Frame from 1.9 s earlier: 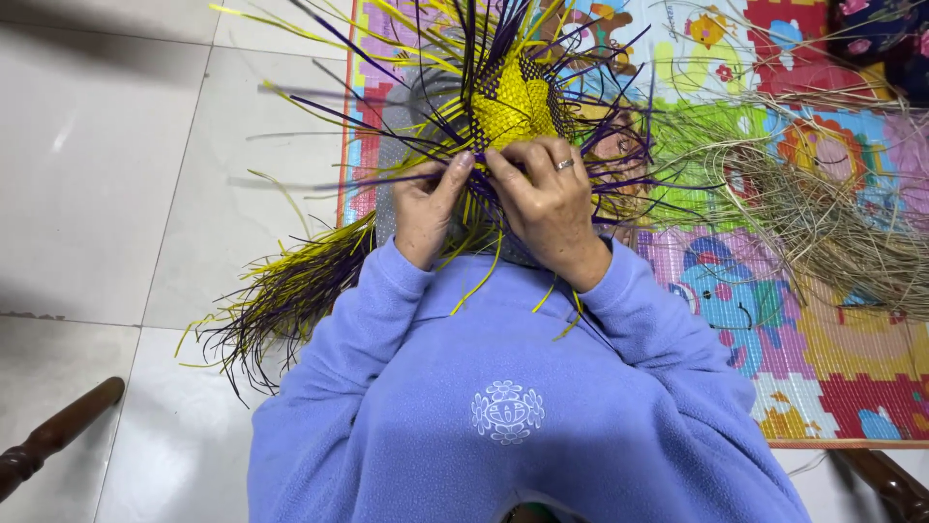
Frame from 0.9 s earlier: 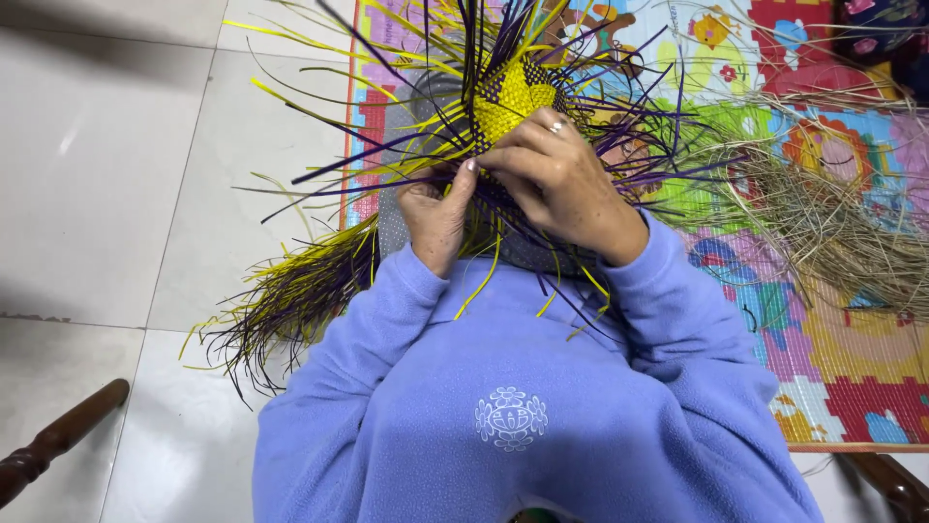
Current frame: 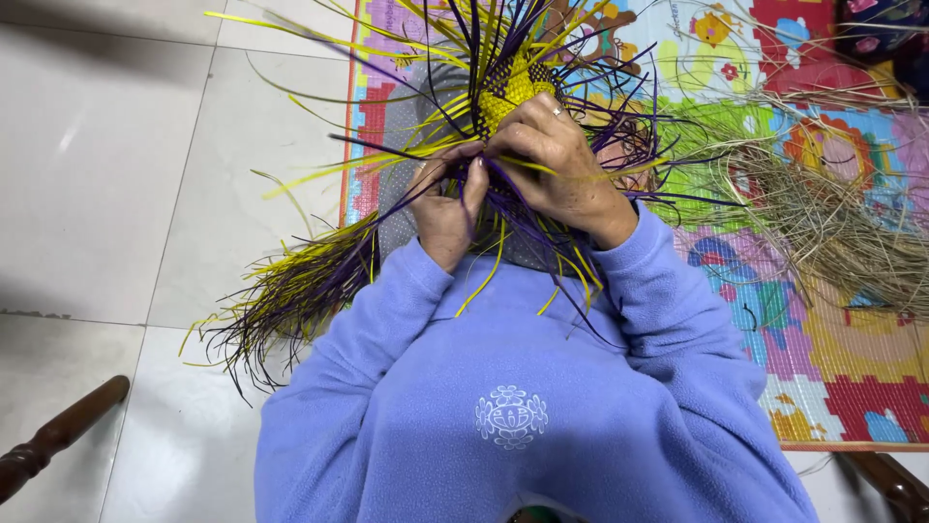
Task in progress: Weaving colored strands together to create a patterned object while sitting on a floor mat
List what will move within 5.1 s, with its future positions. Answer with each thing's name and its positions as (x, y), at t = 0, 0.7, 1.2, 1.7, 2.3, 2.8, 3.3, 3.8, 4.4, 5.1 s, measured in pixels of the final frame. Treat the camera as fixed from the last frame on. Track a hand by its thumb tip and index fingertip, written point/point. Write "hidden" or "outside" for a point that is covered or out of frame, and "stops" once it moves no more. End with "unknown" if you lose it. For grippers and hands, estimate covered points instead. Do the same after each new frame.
yellow and purple woven straw piece: (523, 119) (528, 146) (509, 133) stops
left hand: (480, 168)/(477, 150) (471, 163)/(458, 177) (446, 183)/(441, 186) (456, 176)/(449, 175) (453, 184)/(446, 177) (452, 187)/(452, 179) (450, 177)/(451, 173) (453, 177)/(452, 174) (458, 180)/(460, 179) (460, 178)/(461, 173)
right hand: (493, 160)/(492, 149) (417, 286)/(420, 282) (476, 200)/(474, 163) (480, 188)/(491, 143) (496, 170)/(489, 157) (451, 174)/(449, 165) (472, 195)/(472, 196) (487, 197)/(486, 191) (482, 200)/(487, 192) (478, 192)/(484, 189)

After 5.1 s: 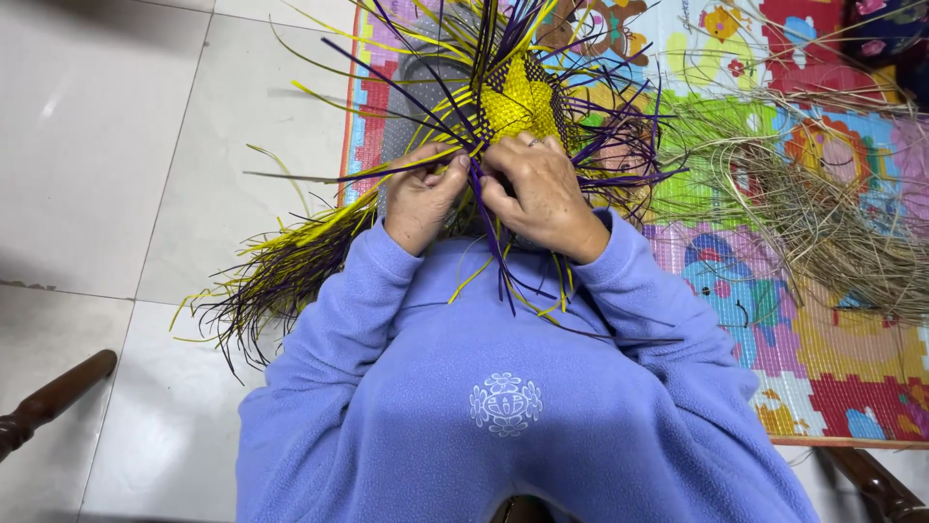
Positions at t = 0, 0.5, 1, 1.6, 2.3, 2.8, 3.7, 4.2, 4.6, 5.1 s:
right hand: (483, 179)/(489, 175) (472, 147)/(466, 154) (471, 163)/(440, 146) (473, 150)/(470, 137) (492, 177)/(491, 181) (502, 182)/(512, 170) (486, 151)/(466, 145) (464, 150)/(464, 141) (487, 178)/(485, 174) (507, 191)/(514, 186)

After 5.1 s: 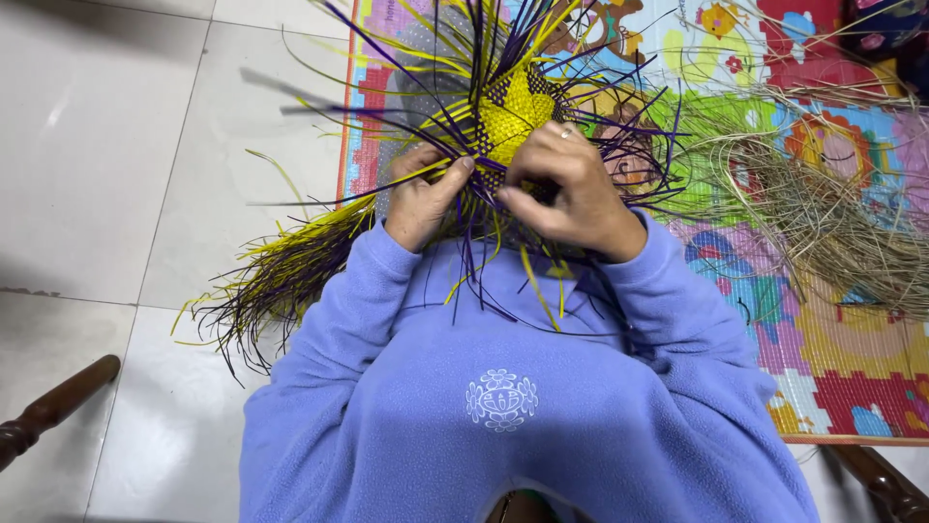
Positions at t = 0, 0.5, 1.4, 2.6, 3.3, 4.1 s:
yellow and purple woven straw piece: (517, 123) (518, 121) (525, 123) (522, 128) (521, 129) (517, 145)
right hand: (501, 190)/(508, 185) (500, 177)/(509, 173) (494, 178)/(466, 153) (497, 197)/(495, 201) (496, 191)/(503, 193) (770, 118)/(578, 170)

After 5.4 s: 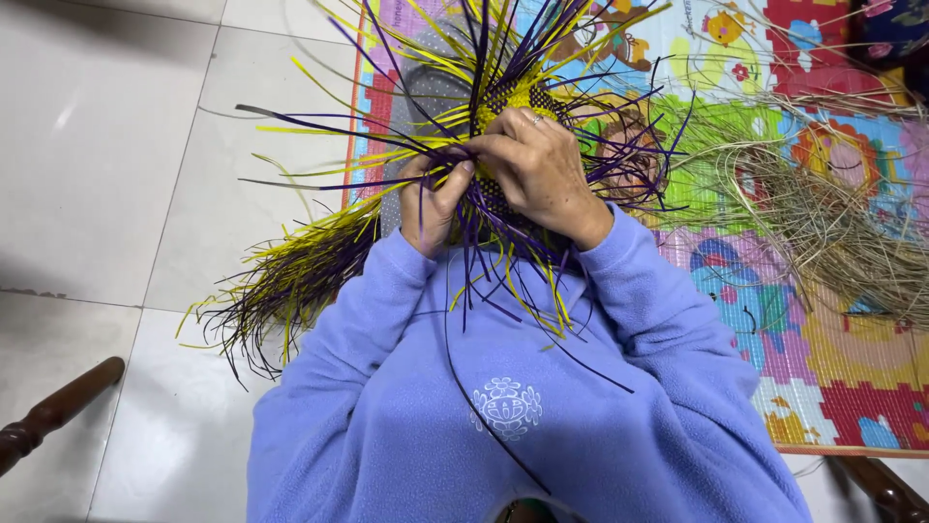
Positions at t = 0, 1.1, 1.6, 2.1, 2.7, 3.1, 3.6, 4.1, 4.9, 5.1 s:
left hand: (471, 169)/(460, 158) (476, 166)/(469, 166) (476, 166)/(462, 156) (475, 164)/(463, 159) (459, 185)/(458, 182) (430, 186)/(436, 183) (453, 187)/(451, 178) (461, 173)/(458, 182) (473, 187)/(466, 195) (463, 184)/(461, 189)
right hand: (484, 152)/(472, 149) (522, 269)/(520, 260) (482, 159)/(469, 146) (511, 140)/(502, 140) (439, 249)/(418, 239) (503, 172)/(489, 164) (505, 176)/(488, 164) (490, 166)/(492, 159) (485, 179)/(491, 173) (481, 176)/(482, 170)

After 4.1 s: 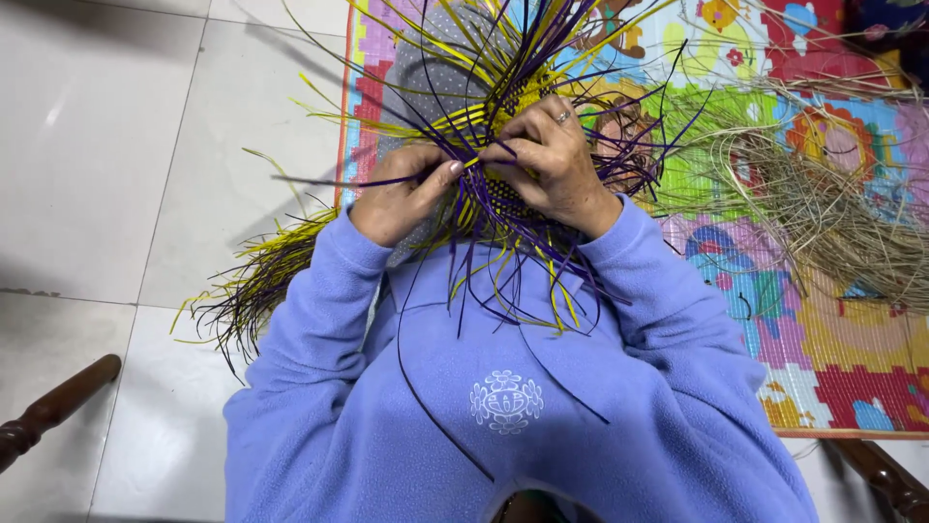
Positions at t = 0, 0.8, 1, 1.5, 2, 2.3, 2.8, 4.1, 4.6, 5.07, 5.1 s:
yellow and purple woven straw piece: (525, 139) (524, 142) (515, 147) (486, 151) (494, 141) (499, 137) (496, 141) (499, 135) stops
left hand: (453, 168)/(450, 177) (466, 181)/(459, 190) (456, 179)/(453, 184) (437, 194)/(430, 184) (446, 172)/(441, 178) (448, 179)/(440, 184) (449, 172)/(439, 159) (449, 172)/(448, 164) (452, 172)/(446, 170) (436, 160)/(438, 182) (433, 160)/(434, 186)
right hand: (482, 160)/(484, 153) (476, 173)/(483, 167) (472, 170)/(474, 164) (432, 177)/(426, 163) (457, 186)/(453, 182) (448, 156)/(439, 158) (466, 166)/(459, 159) (455, 167)/(459, 159) (517, 222)/(516, 223) (458, 186)/(468, 162) (454, 187)/(463, 158)

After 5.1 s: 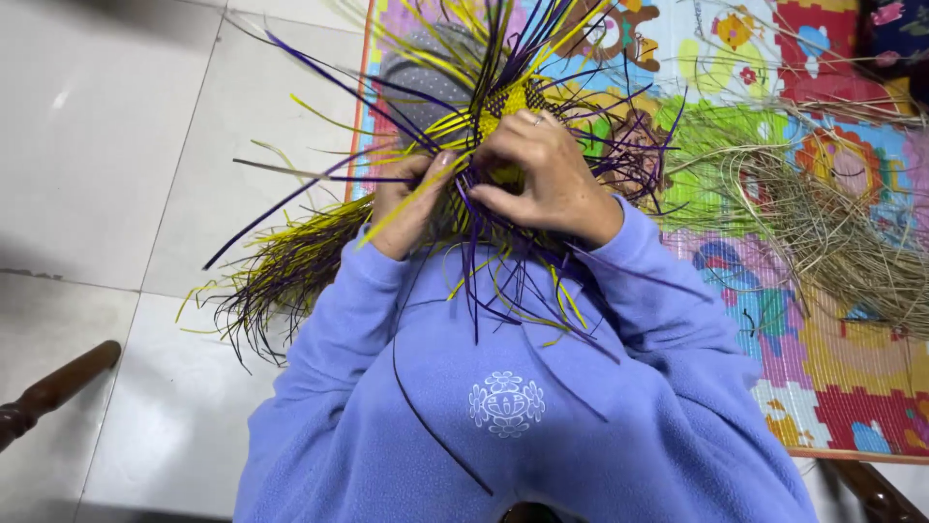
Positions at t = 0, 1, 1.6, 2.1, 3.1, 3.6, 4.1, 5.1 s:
left hand: (448, 163)/(447, 189) (463, 183)/(457, 179) (462, 177)/(457, 182) (456, 182)/(449, 177) (451, 183)/(449, 191) (450, 187)/(448, 191) (453, 192)/(451, 197) (459, 177)/(458, 182)
right hand: (468, 191)/(479, 163) (465, 167)/(458, 162) (475, 192)/(468, 186) (436, 141)/(425, 136) (471, 180)/(467, 167) (463, 179)/(469, 181) (468, 186)/(461, 185) (454, 203)/(472, 181)

